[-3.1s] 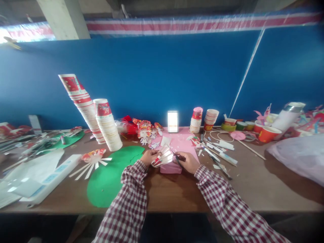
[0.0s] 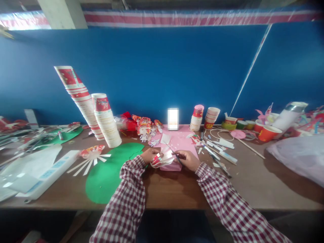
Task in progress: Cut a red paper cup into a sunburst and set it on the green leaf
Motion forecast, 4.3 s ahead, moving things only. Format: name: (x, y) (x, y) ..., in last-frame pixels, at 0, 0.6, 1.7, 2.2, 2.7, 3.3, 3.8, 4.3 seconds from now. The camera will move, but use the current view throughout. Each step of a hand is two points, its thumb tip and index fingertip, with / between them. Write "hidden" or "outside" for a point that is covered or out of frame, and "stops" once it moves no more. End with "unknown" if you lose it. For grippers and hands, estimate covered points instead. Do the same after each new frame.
red and white paper cup cut into strips: hidden (163, 158) (163, 155) (162, 148) (162, 151) (162, 154) stops

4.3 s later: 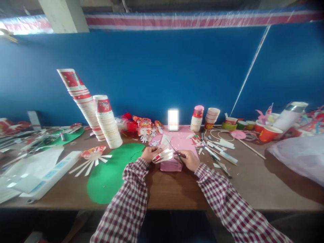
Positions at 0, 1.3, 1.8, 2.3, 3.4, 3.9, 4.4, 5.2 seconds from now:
red and white paper cup cut into strips: (163, 155) (160, 157) (157, 168) (160, 167) (160, 170) hidden hidden (166, 142)
black-handled scissors: (177, 153) (211, 155) (236, 164) (209, 161) (204, 155) stops
thin wooden stick: hidden hidden hidden hidden hidden (209, 141) (199, 130) hidden
left hand: (162, 149)/(162, 151) (161, 149)/(160, 147) (158, 164)/(155, 161) (162, 159)/(160, 160) (161, 165)/(160, 162) unknown
right hand: (175, 157)/(173, 154) (212, 158)/(213, 155) (234, 163)/(240, 164) (209, 165)/(210, 161) (211, 145)/(210, 147) (213, 143)/(212, 146) (205, 133)/(202, 132) (182, 147)/(180, 142)

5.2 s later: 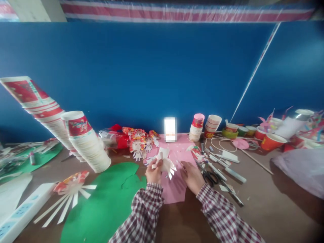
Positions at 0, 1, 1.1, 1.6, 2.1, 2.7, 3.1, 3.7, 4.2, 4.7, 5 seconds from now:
red and white paper cup cut into strips: (165, 162) (176, 169) (177, 170) (178, 169) (177, 168) (176, 171) (175, 172) (177, 170) (179, 170) (177, 167) (177, 166)
right hand: (183, 168)/(181, 161) (176, 169)/(175, 166) (177, 167)/(175, 166) (177, 166)/(174, 165) (178, 164)/(176, 167) (177, 165)/(175, 171) (178, 165)/(177, 166) (181, 164)/(178, 167) (181, 163)/(179, 165) stops

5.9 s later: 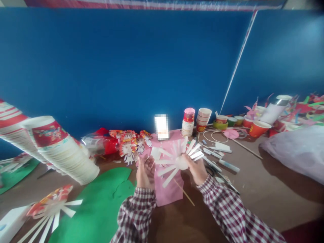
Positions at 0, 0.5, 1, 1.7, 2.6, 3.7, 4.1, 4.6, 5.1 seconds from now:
red and white paper cup cut into strips: (181, 162) (178, 172) (178, 166) (181, 170) (180, 168) (178, 170) stops
left hand: (141, 157)/(148, 155) (171, 171)/(169, 169) (165, 164)/(166, 159) (168, 165)/(166, 170) (166, 163)/(165, 168) (173, 170)/(168, 166) (174, 170)/(173, 168) (175, 170)/(174, 169) unknown
right hand: (184, 154)/(183, 154) (177, 162)/(174, 164) (179, 159)/(180, 162) (177, 162)/(176, 160) (178, 159)/(175, 162) (176, 162)/(178, 166) (176, 162)/(175, 166) (176, 162)/(176, 168) (174, 165)/(175, 168)

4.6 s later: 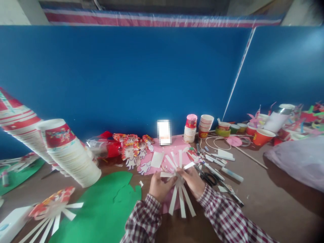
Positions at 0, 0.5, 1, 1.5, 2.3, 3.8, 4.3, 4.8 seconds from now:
red and white paper cup cut into strips: (179, 178) (179, 178) (178, 175) (179, 176) (178, 177) (179, 177) (184, 171) (184, 164)
right hand: (178, 168)/(178, 175) (176, 171)/(176, 174) (179, 167)/(180, 173) (179, 167)/(177, 170) (178, 169)/(176, 169) (181, 168)/(177, 168) (186, 163)/(186, 164) (188, 163)/(188, 161)

